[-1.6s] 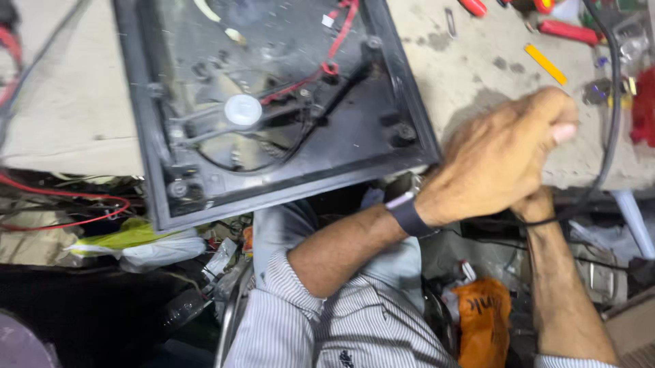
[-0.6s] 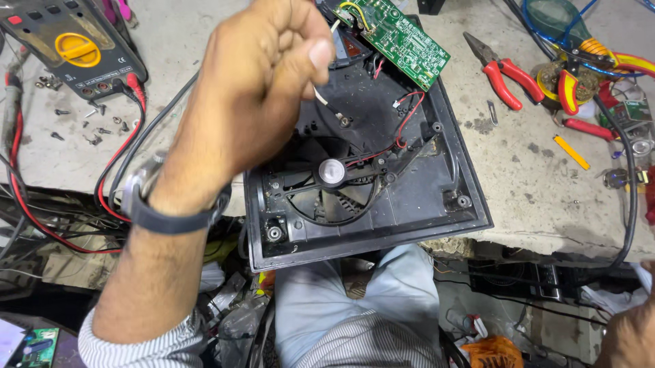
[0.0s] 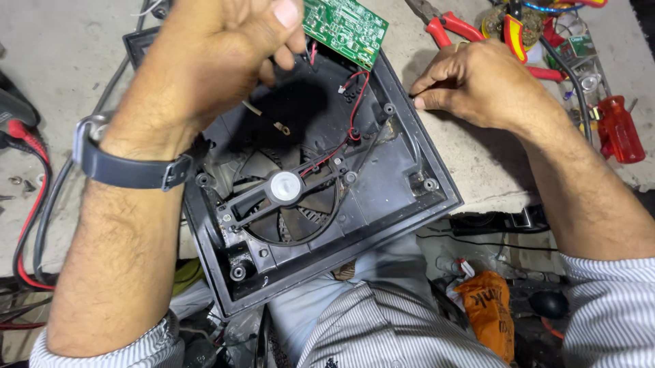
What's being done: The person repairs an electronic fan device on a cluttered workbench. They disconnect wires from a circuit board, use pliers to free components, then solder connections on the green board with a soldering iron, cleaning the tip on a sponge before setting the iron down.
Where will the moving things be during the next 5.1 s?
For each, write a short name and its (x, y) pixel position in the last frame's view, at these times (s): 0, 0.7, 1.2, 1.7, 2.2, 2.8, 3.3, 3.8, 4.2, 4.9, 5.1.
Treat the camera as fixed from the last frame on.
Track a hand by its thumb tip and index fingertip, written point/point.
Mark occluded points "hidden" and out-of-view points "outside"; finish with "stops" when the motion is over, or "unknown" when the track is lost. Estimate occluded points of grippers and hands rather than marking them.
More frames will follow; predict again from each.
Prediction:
green circuit board with heatsink: (340, 25) (340, 25) (340, 25) (340, 25) (340, 25) (340, 25) (340, 25) (340, 25) (340, 25) (340, 25) outside
white wire with ring terminal: (252, 107) (252, 107) (252, 107) (252, 107) (294, 61) (223, 28) (226, 29) (230, 33) (233, 38) (267, 65) (271, 66)
small metal screw: hidden hidden hidden hidden (334, 42) (314, 48) (317, 47) (322, 43) (323, 49) (325, 34) (323, 34)
left hand: (299, 7)/(302, 31) outside outside (240, 42)/(235, 39) (294, 68)/(285, 57) (300, 65)/(295, 59) (300, 67)/(297, 56) (296, 68)/(297, 55) (293, 75)/(302, 47) outside outside
right hand: (421, 90)/(419, 76) outside outside (334, 87)/(324, 76) (340, 46)/(341, 21) (321, 50)/(322, 41) (323, 51)/(318, 37) (328, 50)/(330, 34) (332, 51)/(334, 39) (333, 42)/(336, 34) (331, 38)/(333, 26)

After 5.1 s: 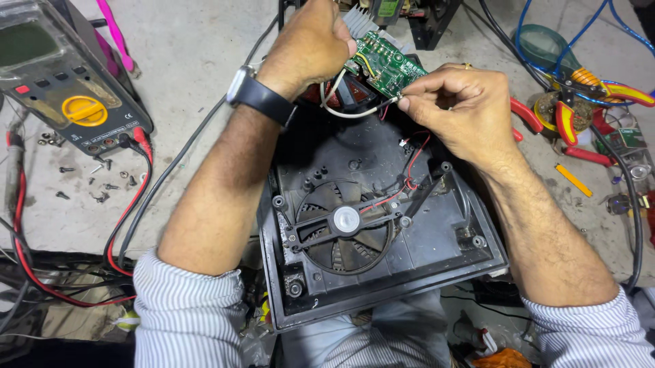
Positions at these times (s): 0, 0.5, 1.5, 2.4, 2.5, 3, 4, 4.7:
green circuit board with heatsink: (385, 63) (405, 62) (410, 76) (431, 79) (435, 81) (418, 75) (423, 91) (425, 106)
white wire with ring terminal: (346, 116) (344, 129) hidden hidden hidden (335, 81) (308, 71) (308, 84)
small metal screw: (398, 98) (385, 110) hidden hidden hidden hidden hidden hidden
left hand: (351, 41)/(341, 37) (381, 46)/(377, 48) (394, 58)/(387, 59) (368, 41)/(358, 49) (383, 71)/(374, 76) (359, 97)/(336, 56) (366, 88)/(358, 73) (354, 106)/(349, 108)
right hand: (405, 102)/(408, 93) (395, 114)/(396, 106) (386, 94)/(425, 68) (400, 72)/outside (402, 72)/outside (389, 82)/(463, 14) (386, 129)/(393, 116) (360, 120)/(364, 113)

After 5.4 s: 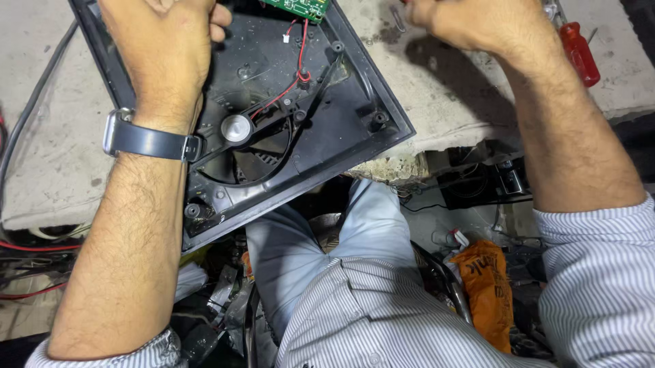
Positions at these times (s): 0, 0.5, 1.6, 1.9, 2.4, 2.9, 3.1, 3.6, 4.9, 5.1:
green circuit board with heatsink: (299, 6) outside (252, 12) (260, 19) (263, 27) (263, 26) (264, 24) (245, 51) (267, 32) (265, 32)
white wire with ring terminal: outside outside outside outside outside outside outside outside (149, 9) (149, 9)
left hand: outside outside (191, 19)/(137, 2) (194, 7)/outside (196, 29)/outside (198, 31)/outside (201, 31)/(189, 3) (194, 23)/(194, 2) (190, 23)/outside (187, 21)/outside
right hand: (413, 5)/(425, 14) outside (307, 52)/(281, 24) (300, 55)/(276, 37) outside (386, 44)/(386, 37) outside (226, 21)/(230, 9) (429, 16)/(437, 6) (421, 51)/(424, 42)

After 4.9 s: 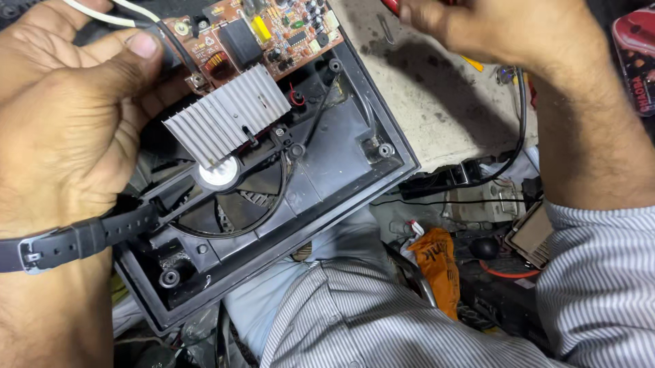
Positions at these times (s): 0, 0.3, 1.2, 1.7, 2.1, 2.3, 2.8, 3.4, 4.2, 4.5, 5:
green circuit board with heatsink: (256, 49) (254, 49) (238, 62) (238, 63) (241, 57) (243, 57) (241, 57) (244, 62) (242, 65) (239, 62) (240, 80)
white wire with ring terminal: (90, 12) (90, 13) outside outside outside outside outside outside outside outside outside
left hand: (154, 34)/outside (151, 33)/outside (171, 32)/(154, 2) (175, 31)/outside (172, 29)/outside (174, 31)/(156, 1) (175, 33)/outside (174, 32)/outside (174, 32)/outside (171, 34)/(152, 1) (172, 38)/(153, 3)
right hand: (423, 34)/(430, 22) (409, 66)/(411, 56) (217, 28)/(191, 3) (212, 27)/(193, 4) (209, 12)/outside (213, 26)/outside (204, 26)/outside (213, 23)/outside (216, 33)/outside (211, 34)/outside (201, 39)/(191, 0)

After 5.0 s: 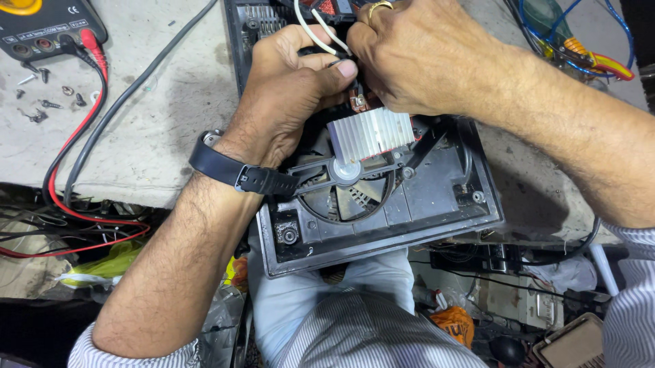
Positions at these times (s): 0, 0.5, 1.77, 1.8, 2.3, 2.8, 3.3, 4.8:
green circuit board with heatsink: (381, 108) (403, 88) (404, 82) (404, 83) (405, 81) (403, 82) (395, 90) (398, 89)
white wire with ring terminal: (303, 22) (310, 9) (302, 10) (302, 8) (303, 13) (306, 14) stops
red-handled long-nose pliers: hidden (507, 62) (458, 56) (454, 59) (424, 53) (418, 51) (422, 72) (420, 62)
left hand: (350, 68)/(346, 43) (353, 80)/(340, 36) (356, 83)/(352, 53) (356, 82)/(350, 51) (355, 80)/(343, 52) (358, 81)/(345, 52) (361, 89)/(346, 58) (363, 88)/(350, 59)
right hand: (366, 73)/(374, 47) (543, 69)/(552, 67) (514, 72)/(519, 16) (509, 66)/(509, 11) (493, 33)/outside (489, 14)/outside (502, 72)/(527, 55) (489, 65)/(509, 34)

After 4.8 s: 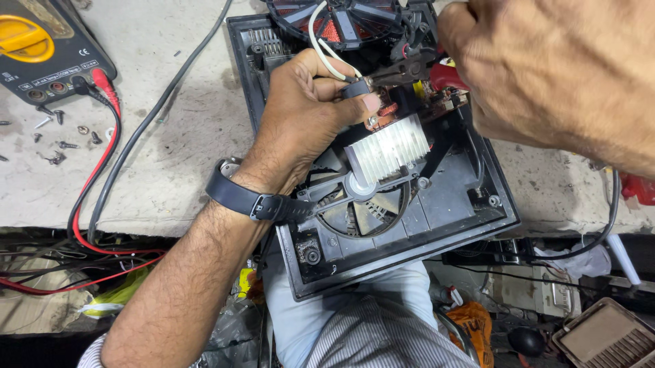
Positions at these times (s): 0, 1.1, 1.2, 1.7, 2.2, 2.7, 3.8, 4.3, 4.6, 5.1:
red-handled long-nose pliers: (425, 70) (429, 62) (427, 60) (407, 55) (425, 73) (428, 67) (410, 54) (408, 51) (404, 54) (403, 56)
right hand: (497, 69)/(516, 38) (549, 3)/outside (546, 43)/(507, 16) (504, 13)/(466, 7) (504, 59)/(517, 47) (506, 62)/(515, 46) outside outside outside outside

